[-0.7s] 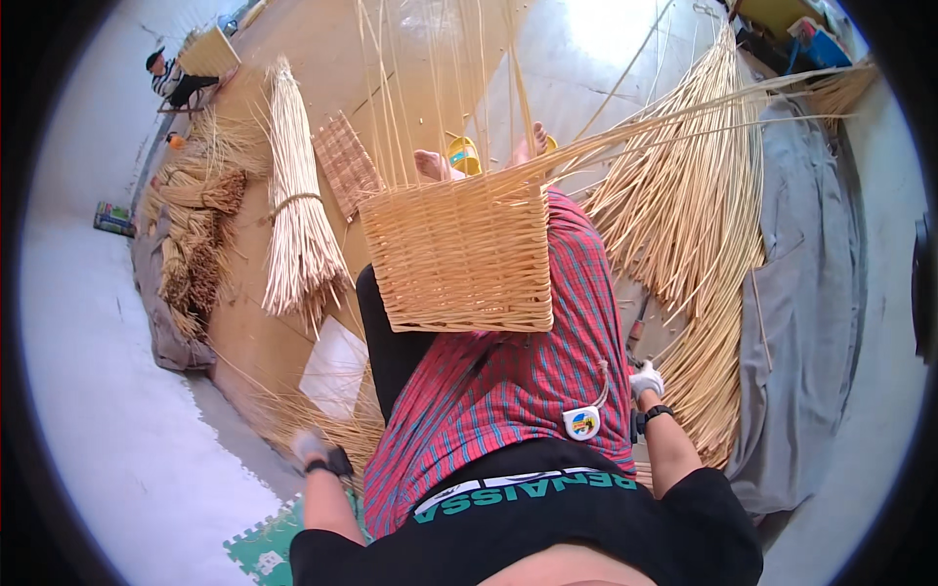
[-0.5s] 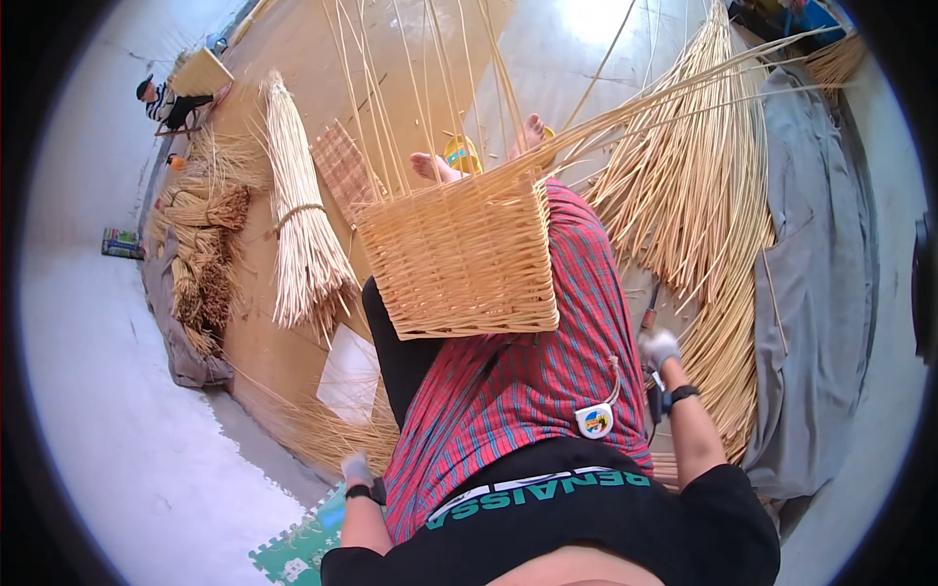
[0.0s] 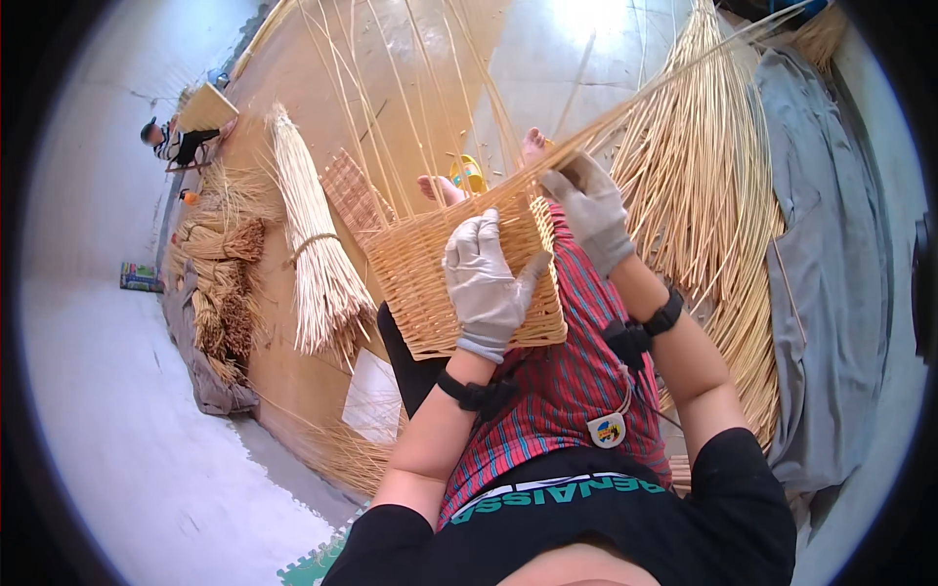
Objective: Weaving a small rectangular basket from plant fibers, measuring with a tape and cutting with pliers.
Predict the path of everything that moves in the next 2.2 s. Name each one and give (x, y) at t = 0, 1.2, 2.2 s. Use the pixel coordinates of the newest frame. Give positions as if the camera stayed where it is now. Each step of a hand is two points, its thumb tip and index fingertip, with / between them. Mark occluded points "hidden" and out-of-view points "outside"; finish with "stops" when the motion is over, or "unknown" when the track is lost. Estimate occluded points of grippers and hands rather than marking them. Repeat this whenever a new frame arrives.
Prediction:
partly woven rectangular basket: (463, 278) (465, 288) (520, 264)
left hand: (543, 252)/(486, 207) (505, 238)/(475, 227) (447, 230)/(434, 196)
right hand: (539, 172)/(540, 163) (527, 202)/(526, 205) (469, 216)/(480, 220)

